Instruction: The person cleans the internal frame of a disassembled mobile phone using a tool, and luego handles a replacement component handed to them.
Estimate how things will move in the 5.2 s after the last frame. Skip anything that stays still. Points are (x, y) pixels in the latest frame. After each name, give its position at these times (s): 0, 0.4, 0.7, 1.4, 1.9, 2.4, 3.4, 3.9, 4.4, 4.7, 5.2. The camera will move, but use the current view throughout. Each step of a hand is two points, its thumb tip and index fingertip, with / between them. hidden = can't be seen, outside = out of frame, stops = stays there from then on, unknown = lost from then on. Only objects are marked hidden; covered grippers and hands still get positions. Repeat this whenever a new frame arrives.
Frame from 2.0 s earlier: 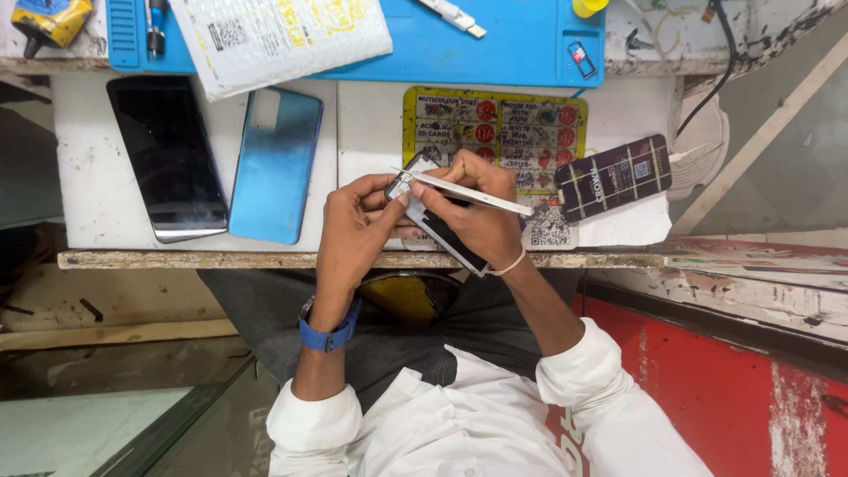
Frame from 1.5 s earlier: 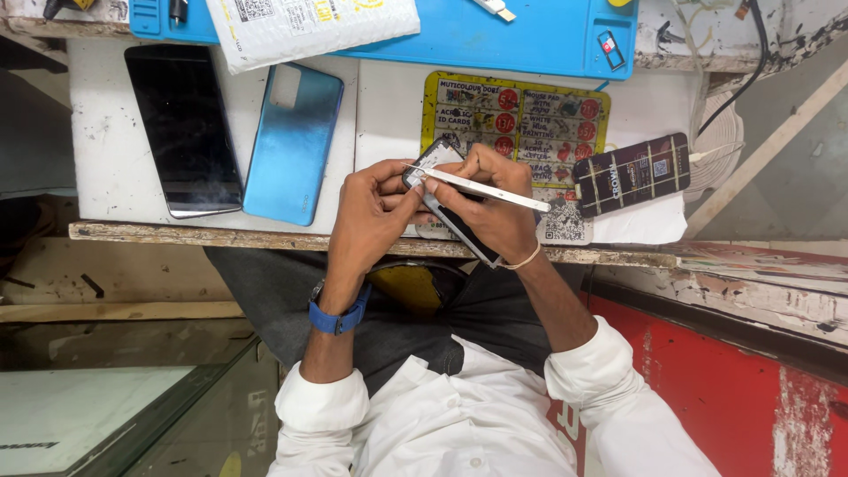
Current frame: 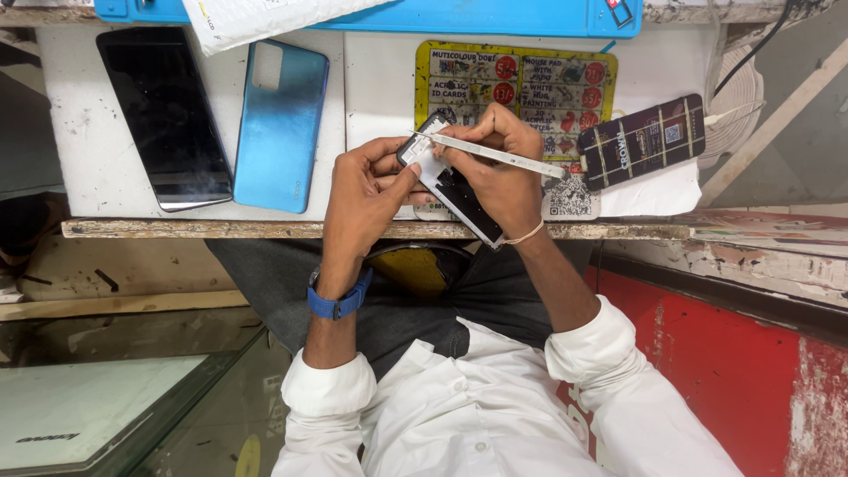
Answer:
metal tweezers: (493, 154) (494, 158) (501, 151) (504, 144) (501, 145) (502, 146) (513, 155) (517, 156) (503, 151) (504, 147) (517, 153)
left hand: (419, 168)/(418, 142) (420, 167)/(421, 144) (420, 168)/(419, 144) (421, 150)/(418, 148) stops
right hand: (442, 143)/(466, 147) (445, 141)/(466, 146) (449, 137)/(468, 142) (459, 127)/(475, 129) (456, 130)/(472, 133) (455, 130)/(474, 132) (467, 134)/(488, 142) (470, 131)/(483, 135) (455, 135)/(481, 138) (457, 131)/(481, 135) (475, 137)/(498, 152)

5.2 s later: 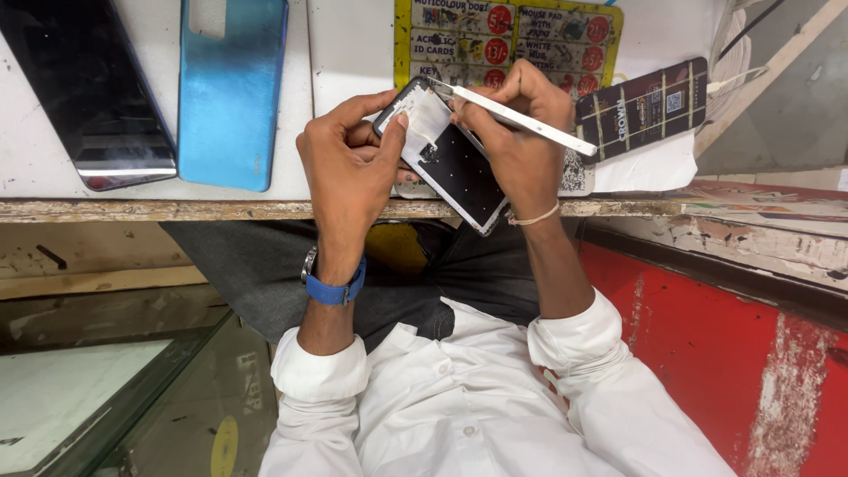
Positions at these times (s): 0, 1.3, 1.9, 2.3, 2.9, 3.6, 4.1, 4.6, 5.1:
black and silver phone frame: (443, 156) (425, 129) (444, 142) (447, 143) (435, 125) (409, 87) (419, 118) stops
metal tweezers: (514, 117) (505, 108) (524, 109) (576, 174) (583, 167) (580, 132) (554, 157) (564, 135) (562, 143)
left hand: (405, 116)/(398, 91) (377, 91)/(373, 64) (395, 98)/(388, 73) (398, 103)/(389, 77) (408, 111)/(380, 62) (394, 75)/(369, 20) (408, 106)/(396, 53) stops
right hand: (466, 97)/(493, 116) (459, 96)/(482, 110) (468, 92)/(493, 107) (524, 153)/(549, 162) (537, 155)/(559, 157) (542, 125)/(545, 104) (513, 164)/(515, 146) (503, 151)/(507, 146) (505, 154)/(501, 150)

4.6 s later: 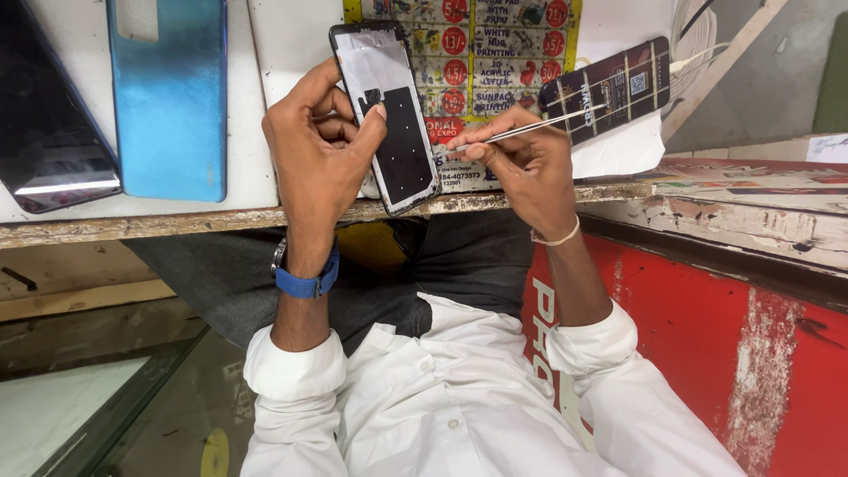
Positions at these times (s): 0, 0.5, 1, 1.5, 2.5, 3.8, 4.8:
black and silver phone frame: (387, 117) (388, 115) (387, 114) (381, 123) (341, 92) (332, 84) (355, 94)
metal tweezers: (530, 127) (529, 136) (528, 133) (528, 146) (491, 136) (482, 135) (498, 160)
left hand: (376, 107)/(360, 53) (376, 107)/(357, 53) (376, 103)/(358, 47) (376, 115)/(356, 66) (341, 110)/(291, 23) (322, 84)/(283, 31) (377, 110)/(323, 82)
right hand: (472, 147)/(475, 142) (474, 150)/(470, 146) (475, 153)/(478, 148) (473, 154)/(477, 151) (430, 142)/(429, 120) (428, 138)/(426, 113) (446, 151)/(461, 144)

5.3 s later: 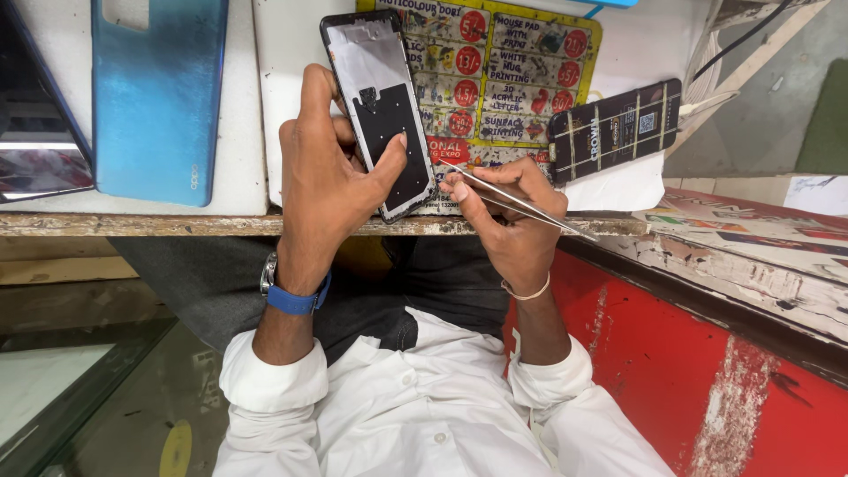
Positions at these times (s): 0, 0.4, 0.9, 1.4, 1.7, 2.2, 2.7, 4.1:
black and silver phone frame: (379, 114) (383, 118) (385, 116) (384, 126) (378, 124) (375, 116) (358, 132) (360, 128)
metal tweezers: (517, 201) (516, 203) (516, 194) (515, 209) (511, 193) (516, 204) (515, 202) (498, 235)
left hand: (401, 130)/(351, 99) (405, 133)/(354, 103) (408, 136)/(356, 99) (407, 139)/(355, 104) (405, 138)/(355, 102) (401, 135)/(346, 100) (391, 146)/(335, 137) (397, 143)/(340, 137)
right hand: (462, 183)/(477, 178) (460, 179)/(475, 178) (460, 171)/(477, 175) (456, 177)/(472, 186) (454, 170)/(469, 174) (460, 186)/(474, 190) (457, 182)/(475, 180) (451, 206)/(458, 197)

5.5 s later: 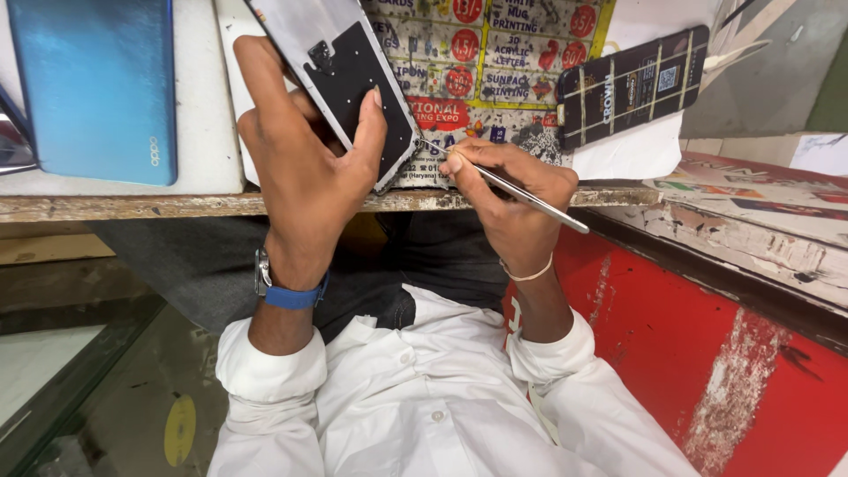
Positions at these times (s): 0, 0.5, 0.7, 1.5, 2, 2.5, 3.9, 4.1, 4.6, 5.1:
black and silver phone frame: (338, 74) (339, 72) (338, 73) (328, 50) (335, 55) (335, 57) (327, 107) (331, 109) (317, 96) (317, 92)
metal tweezers: (509, 188) (521, 136) (525, 116) (489, 204) (445, 196) (440, 192) (438, 239) (438, 240) (427, 227) (419, 215)
left hand: (374, 91)/(304, 67) (372, 84)/(294, 48) (373, 85)/(294, 49) (330, 81)/(276, 29) (339, 77)/(305, 45) (335, 74)/(304, 35) (222, 53)/(366, 76) (224, 50)/(368, 74) (209, 17)/(340, 10) (208, 4)/(333, 8)
right hand: (456, 157)/(458, 151) (457, 127)/(458, 121) (454, 110)/(454, 104) (416, 194)/(425, 183) (381, 179)/(410, 181) (374, 171)/(405, 175) (370, 230)/(405, 219) (369, 229)/(407, 221) (361, 223)/(392, 216) (362, 212)/(388, 212)

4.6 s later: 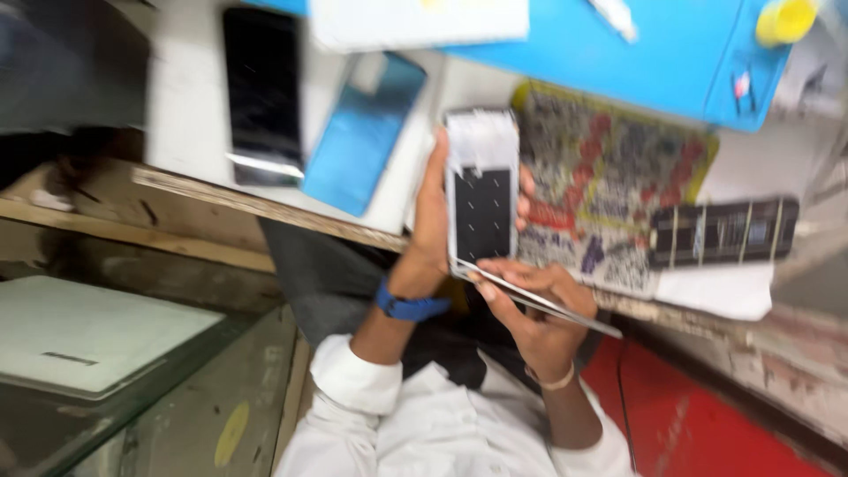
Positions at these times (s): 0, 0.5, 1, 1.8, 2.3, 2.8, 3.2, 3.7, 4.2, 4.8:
left hand: (435, 132)/(518, 143) (438, 125)/(513, 141) (437, 129)/(513, 141) (448, 135)/(533, 148) (448, 139)/(531, 153) (453, 138)/(531, 158) stops

